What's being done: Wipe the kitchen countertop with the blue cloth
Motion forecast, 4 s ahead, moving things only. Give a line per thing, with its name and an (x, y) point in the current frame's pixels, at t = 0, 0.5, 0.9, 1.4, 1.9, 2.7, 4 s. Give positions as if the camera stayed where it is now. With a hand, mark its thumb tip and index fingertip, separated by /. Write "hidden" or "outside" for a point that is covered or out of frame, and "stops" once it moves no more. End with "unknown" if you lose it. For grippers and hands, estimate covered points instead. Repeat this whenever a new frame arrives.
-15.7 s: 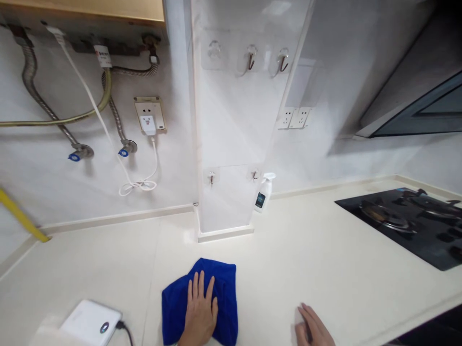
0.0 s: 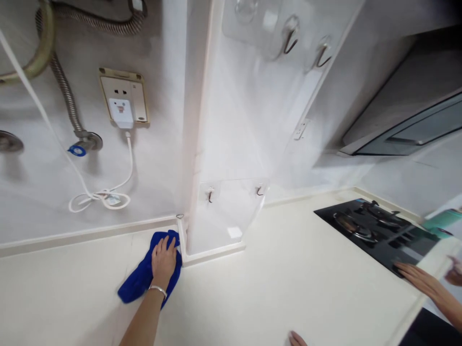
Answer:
blue cloth: (152, 269) (156, 254) (149, 280) (177, 322) (211, 286) (233, 282) outside
left hand: (173, 248)/(174, 239) (174, 233)/(174, 228) (173, 260)/(175, 249) (204, 305)/(205, 283) (234, 281)/(236, 265) (259, 298)/(265, 282) outside

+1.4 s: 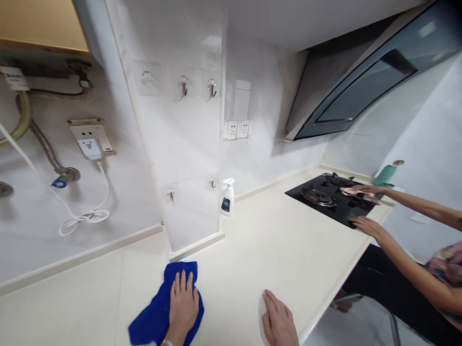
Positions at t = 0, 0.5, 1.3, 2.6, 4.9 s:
blue cloth: (170, 309) (197, 274) (215, 266) (185, 343) (128, 293)
left hand: (192, 290)/(191, 273) (216, 265)/(217, 253) (236, 272)/(241, 259) (212, 336)/(218, 313) (152, 279)/(157, 265)
right hand: (268, 311)/(263, 294) (271, 311)/(263, 291) (273, 312)/(266, 292) (277, 318)/(270, 301) unknown

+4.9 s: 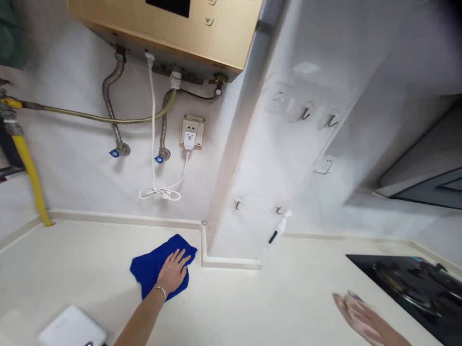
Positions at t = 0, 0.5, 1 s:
blue cloth: (163, 267) (169, 290) (165, 283)
left hand: (184, 267)/(191, 257) (184, 277)/(189, 264) (188, 266)/(175, 255)

